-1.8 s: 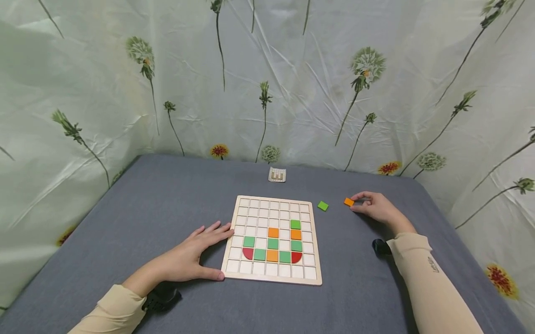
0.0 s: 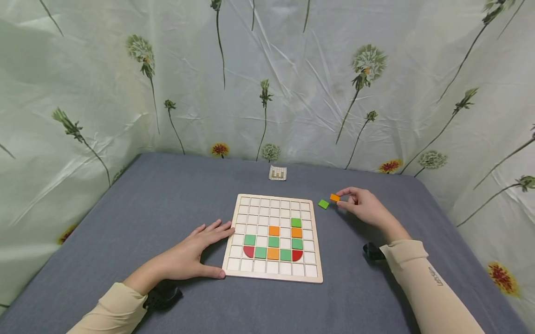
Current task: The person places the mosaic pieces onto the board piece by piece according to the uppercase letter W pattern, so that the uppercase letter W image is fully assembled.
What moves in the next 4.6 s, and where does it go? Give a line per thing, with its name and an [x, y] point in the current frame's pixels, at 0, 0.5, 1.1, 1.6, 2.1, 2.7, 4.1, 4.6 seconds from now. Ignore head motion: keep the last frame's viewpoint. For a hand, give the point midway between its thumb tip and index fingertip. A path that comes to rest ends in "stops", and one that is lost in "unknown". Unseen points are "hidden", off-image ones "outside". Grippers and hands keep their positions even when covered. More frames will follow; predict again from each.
orange square mosaic tile: [334, 198] [309, 203] [282, 216] [266, 223] [255, 228] stops
right hand: [336, 201] [309, 206] [282, 219] [266, 227] [255, 231] [251, 232] [260, 224] [286, 211]

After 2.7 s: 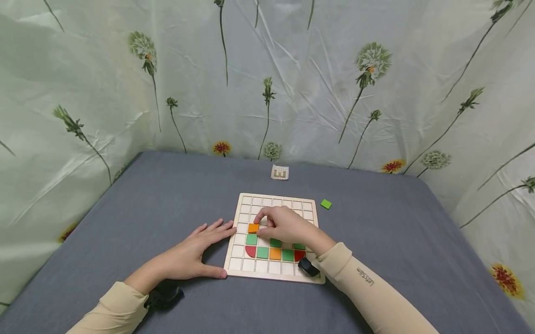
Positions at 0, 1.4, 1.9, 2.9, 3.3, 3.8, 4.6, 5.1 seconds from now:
right hand: [253, 231] [263, 223] [289, 211] [322, 206] [326, 206] stops

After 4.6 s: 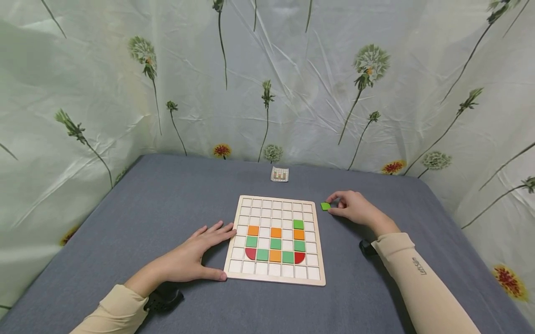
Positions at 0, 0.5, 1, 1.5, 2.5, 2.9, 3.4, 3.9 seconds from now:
lime green square mosaic tile: [325, 206] [326, 204] [313, 201] [297, 202] [266, 211] [258, 214] [255, 219] [255, 221]
right hand: [327, 208] [327, 208] [315, 205] [297, 206] [266, 214] [257, 218] [254, 223] [255, 223]

